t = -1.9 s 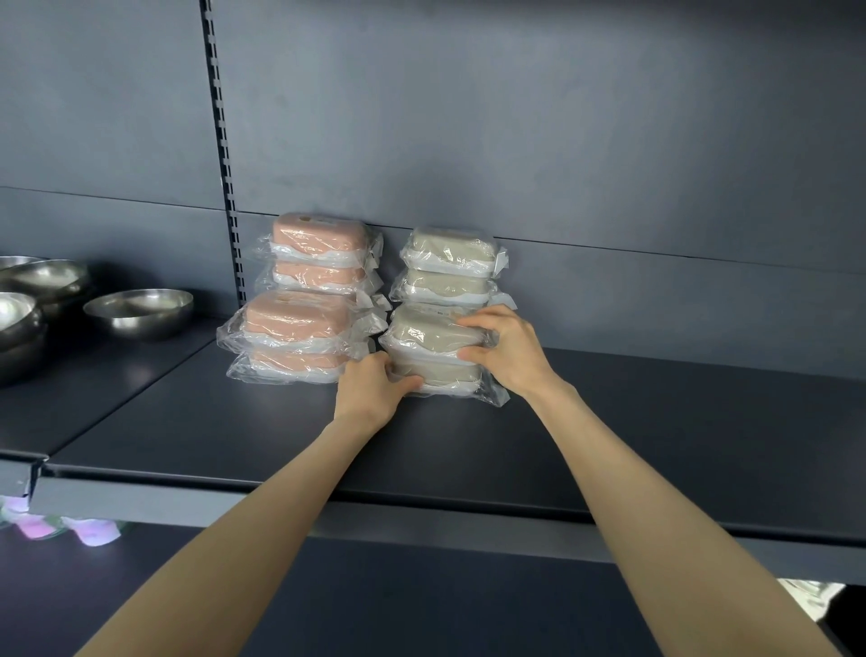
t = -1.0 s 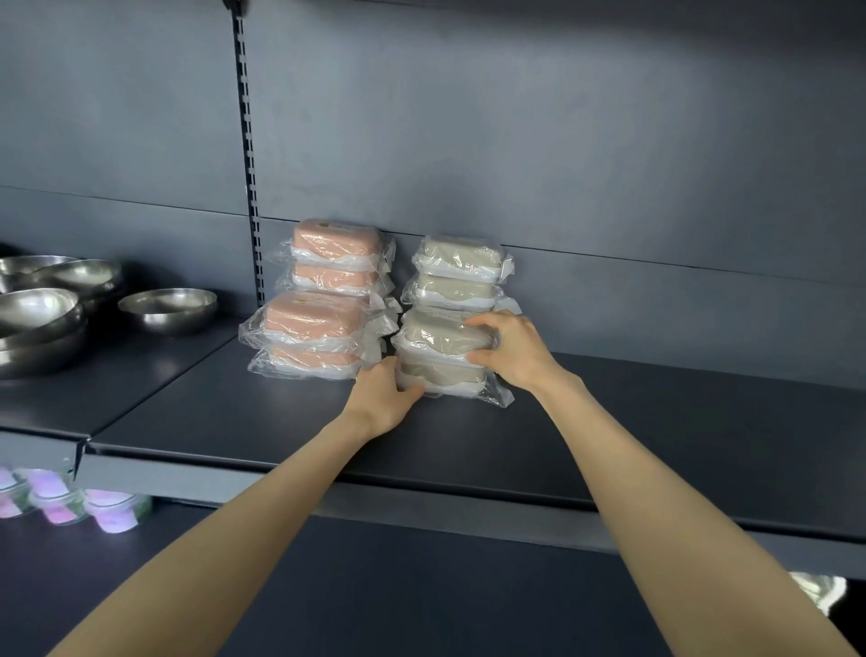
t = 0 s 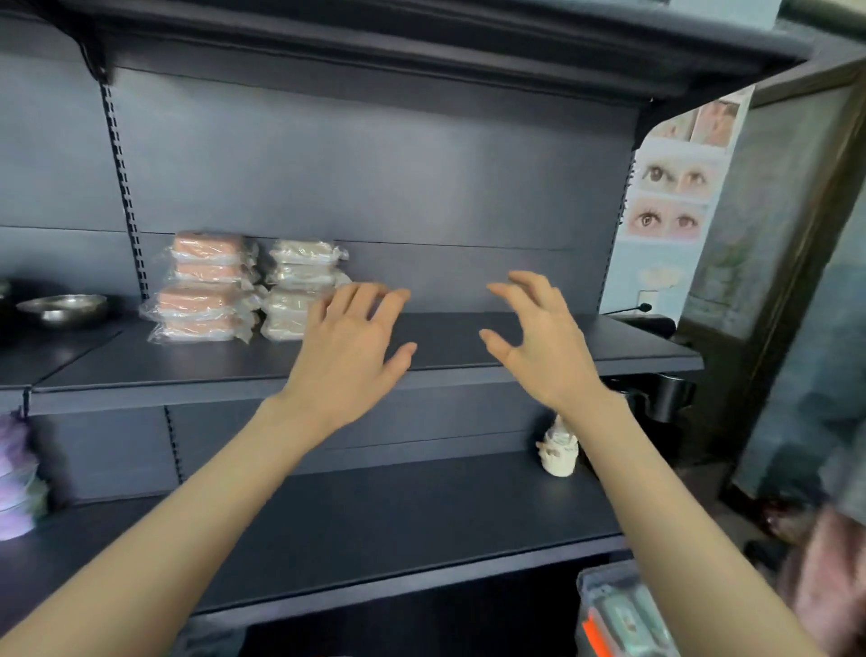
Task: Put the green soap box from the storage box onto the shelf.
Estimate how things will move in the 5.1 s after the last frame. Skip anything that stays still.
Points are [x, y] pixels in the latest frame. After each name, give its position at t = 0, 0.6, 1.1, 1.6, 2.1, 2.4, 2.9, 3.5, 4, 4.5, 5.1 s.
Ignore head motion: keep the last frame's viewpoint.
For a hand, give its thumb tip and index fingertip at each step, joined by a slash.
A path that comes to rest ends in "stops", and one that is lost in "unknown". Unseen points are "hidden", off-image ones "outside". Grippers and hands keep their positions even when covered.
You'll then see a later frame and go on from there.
green soap box in plastic wrap: [624, 622] [624, 622] [624, 622] [624, 622] [624, 622] [624, 622] [623, 622] [668, 611] [665, 621] [542, 594] [439, 375]
green soap box in plastic wrap: [655, 614] [655, 614] [655, 614] [655, 614] [655, 614] [655, 614] [655, 611] [697, 594] [691, 581] [604, 541] [503, 355]
left hand: [408, 344]/[399, 293] [695, 480]/[668, 422] [714, 500]/[690, 461] [740, 602]/[710, 575] outside [674, 649]/[644, 644] [644, 631]/[615, 645] [696, 619]/[667, 641] [702, 646]/outside [568, 625]/[512, 649] [441, 387]/[392, 382]
right hand: [483, 326]/[490, 283] [763, 478]/[760, 425] [757, 515]/[748, 480] [776, 610]/[754, 583] outside/[744, 656] [711, 647]/[702, 633] [662, 624]/[672, 631] [714, 613]/[714, 604] [727, 606]/[710, 582] [636, 574]/[647, 550] [523, 373]/[534, 356]

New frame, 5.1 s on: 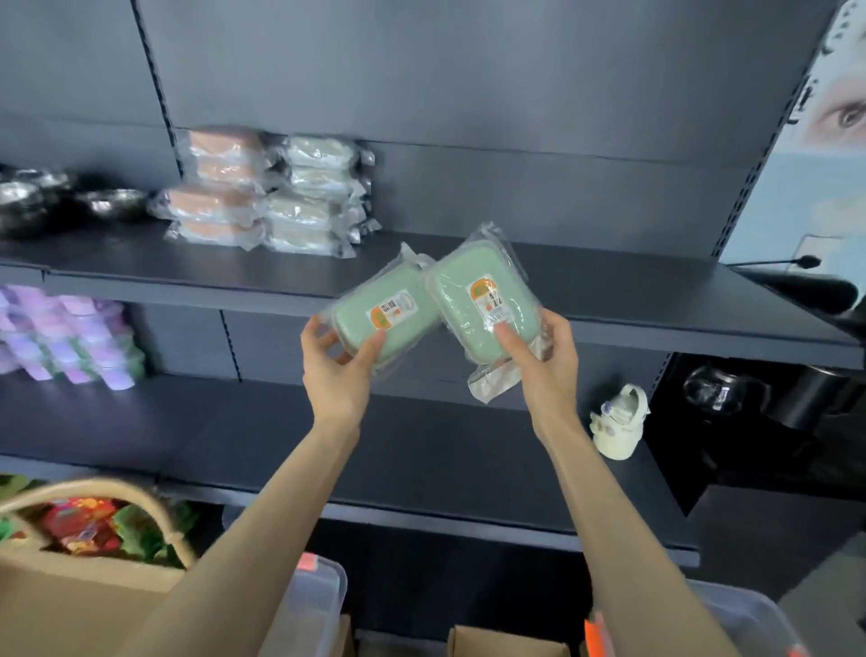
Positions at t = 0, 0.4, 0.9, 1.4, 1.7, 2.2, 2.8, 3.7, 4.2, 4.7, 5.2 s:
green soap box in plastic wrap: [386, 313] [408, 237] [422, 240] stops
green soap box in plastic wrap: [484, 299] [464, 214] [447, 206] [432, 209] [423, 204] [419, 202] [416, 201] [415, 201] [423, 211] stops
left hand: [379, 328]/[328, 312] [396, 235]/[376, 228] [413, 248]/[391, 229] [415, 240]/[393, 229] [414, 238]/[392, 232] [410, 236]/[393, 228] [407, 234]/[388, 230] [400, 243]/[382, 230] [418, 203]/[411, 169] [492, 324]/[490, 257] [675, 557]/[667, 476]
right hand: [495, 328]/[523, 307] [477, 224]/[501, 212] [464, 200]/[478, 195] [440, 206]/[455, 198] [433, 213]/[440, 192] [429, 213]/[436, 194] [430, 215]/[434, 196] [434, 220]/[439, 192] [494, 197]/[504, 164] [592, 330]/[610, 274] [770, 585]/[785, 521]

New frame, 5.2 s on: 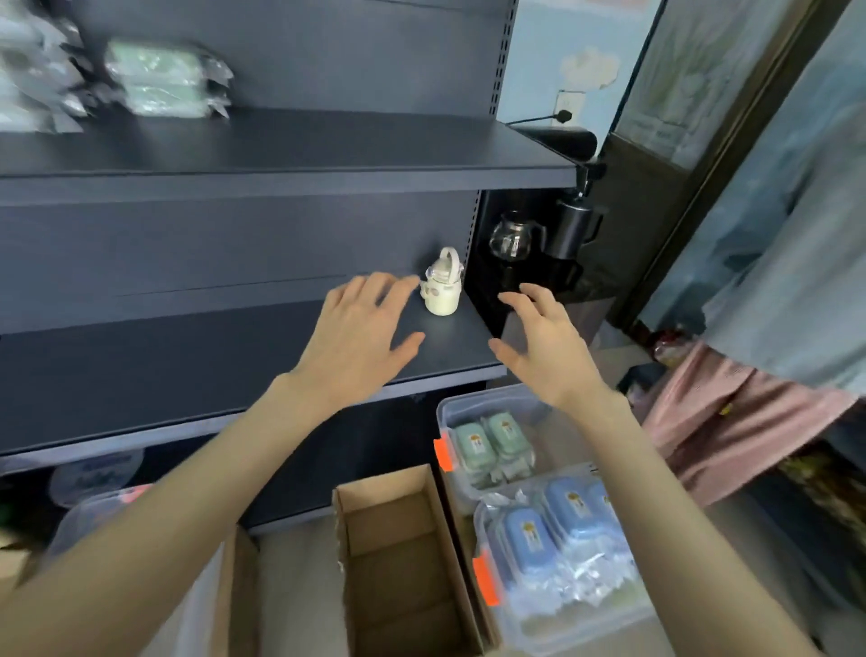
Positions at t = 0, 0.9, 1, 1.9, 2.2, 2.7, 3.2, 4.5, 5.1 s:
green soap box in plastic wrap: [472, 446] [472, 446] [472, 446] [476, 444] [483, 441] [479, 417] [314, 437] [84, 61] [124, 19]
green soap box in plastic wrap: [506, 435] [506, 435] [506, 435] [505, 432] [513, 425] [525, 391] [395, 372] outside outside
left hand: [421, 330]/[412, 273] [505, 441]/[488, 427] [499, 445]/[481, 434] [484, 451]/[467, 458] [489, 450]/[474, 459] [495, 424]/[465, 431] [338, 457]/[286, 447] [44, 50]/[10, 26] [129, 47]/outside
right hand: [493, 335]/[503, 291] [537, 439]/[535, 422] [531, 445]/[530, 430] [505, 443]/[512, 443] [514, 435]/[523, 429] [530, 409]/[534, 390] [400, 410]/[412, 370] [174, 21]/outside [174, 16]/outside

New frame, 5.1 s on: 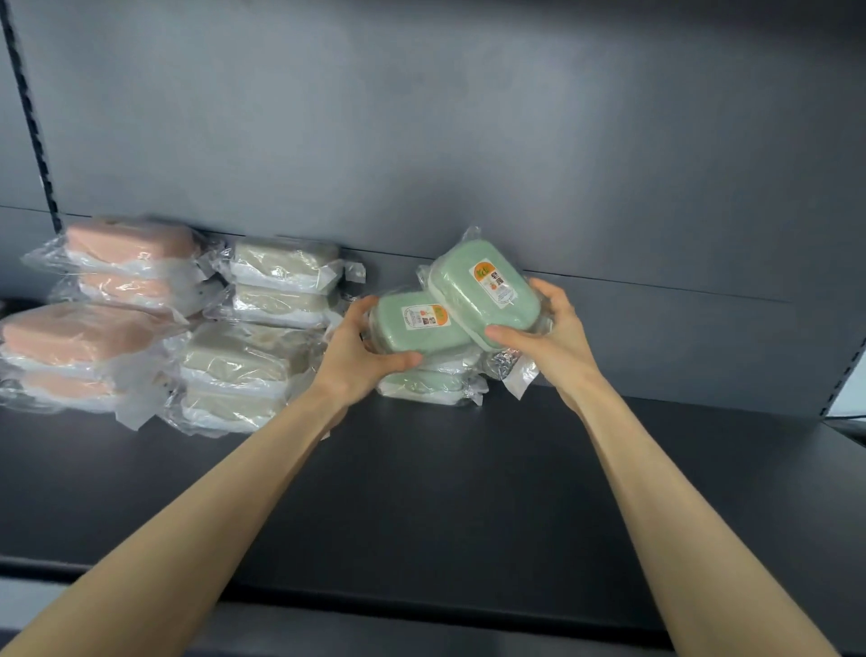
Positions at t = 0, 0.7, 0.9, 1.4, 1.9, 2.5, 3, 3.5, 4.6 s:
green soap box in plastic wrap: [484, 293] [445, 277] [442, 279] [445, 278] [435, 280] [431, 281] [430, 279] [433, 287] [433, 287]
left hand: [419, 359]/[383, 297] [414, 317]/[386, 294] [421, 327]/[388, 302] [417, 315]/[394, 316] [413, 323]/[388, 307] [409, 325]/[389, 316] [409, 326]/[383, 304] [407, 323]/[377, 269] unknown
right hand: [485, 333]/[520, 280] [468, 289]/[477, 266] [462, 294]/[472, 267] [463, 297]/[477, 259] [452, 300]/[460, 268] [450, 299]/[454, 268] [451, 299]/[459, 267] [476, 294]/[492, 240] unknown

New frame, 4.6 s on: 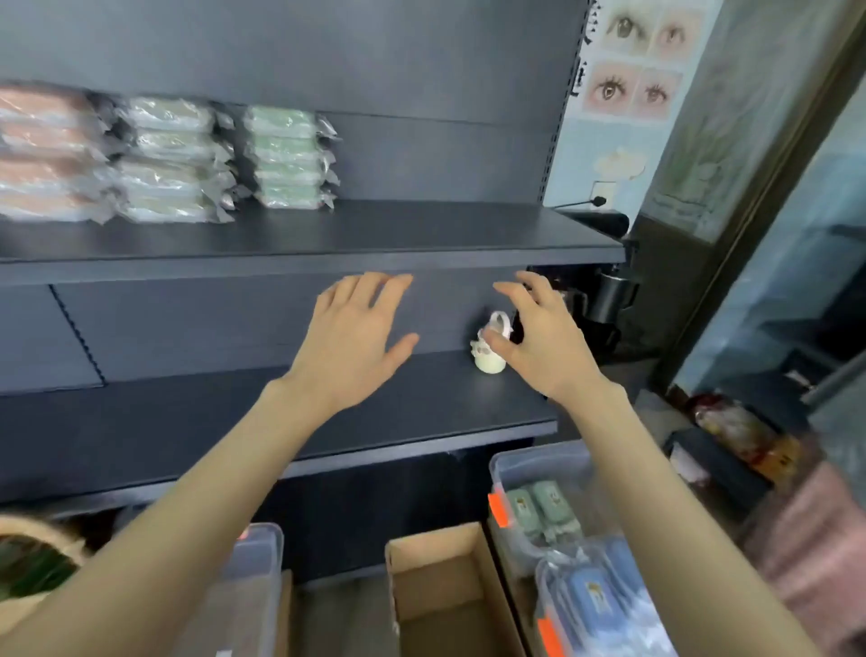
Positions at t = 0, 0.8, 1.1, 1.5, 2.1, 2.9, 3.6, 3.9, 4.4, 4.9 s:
green soap box in plastic wrap: [522, 511] [522, 511] [522, 511] [522, 511] [521, 512] [542, 489] [466, 438] [363, 380] [276, 239] [269, 190]
green soap box in plastic wrap: [552, 501] [552, 501] [552, 501] [552, 501] [551, 501] [575, 471] [516, 387] [447, 324] [340, 204] [314, 155]
left hand: [413, 330]/[405, 272] [651, 517]/[624, 468] [603, 500]/[581, 470] [564, 507]/[544, 493] [532, 512]/[503, 524] [559, 492]/[532, 498] [473, 437]/[442, 449] [393, 400]/[267, 351] [291, 242]/[235, 222] [277, 195]/[235, 177]
right hand: [486, 330]/[496, 282] [691, 506]/[680, 466] [640, 495]/[631, 470] [593, 503]/[588, 490] [549, 507]/[558, 509] [579, 484]/[585, 475] [535, 404]/[528, 383] [468, 340]/[468, 307] [357, 216]/[361, 191] [315, 182]/[330, 143]

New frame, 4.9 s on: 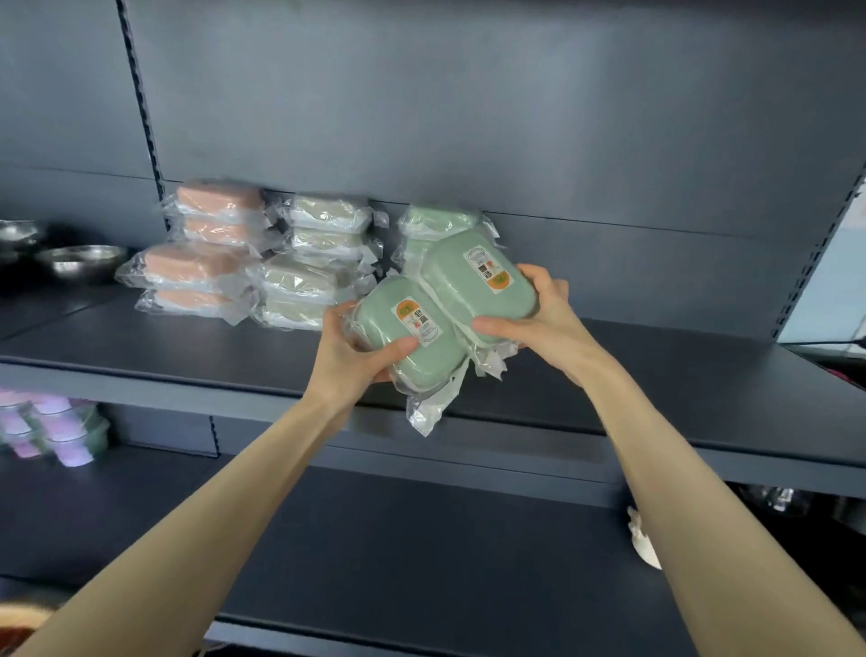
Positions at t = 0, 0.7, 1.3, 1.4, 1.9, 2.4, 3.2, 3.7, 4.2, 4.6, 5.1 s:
green soap box in plastic wrap: [409, 333] [411, 325] [418, 331] [420, 331] [422, 326] [425, 324] [425, 322] [432, 329] stops
green soap box in plastic wrap: [478, 286] [428, 277] [423, 290] [423, 289] [424, 286] [429, 287] [426, 286] [436, 296] stops
left hand: [417, 344]/[370, 307] [404, 327]/[374, 310] [406, 337]/[382, 320] [402, 336]/[381, 320] [406, 327]/[385, 317] [406, 324]/[387, 320] [401, 322]/[386, 321] [399, 292]/[378, 255] [465, 400]/[453, 297] outside/[737, 600] unknown
right hand: [471, 324]/[501, 268] [441, 297]/[458, 261] [434, 312]/[452, 275] [436, 306]/[451, 275] [437, 307]/[450, 273] [442, 303]/[456, 271] [438, 304]/[451, 276] [468, 285]/[484, 244] [631, 386]/[645, 300] outside unknown

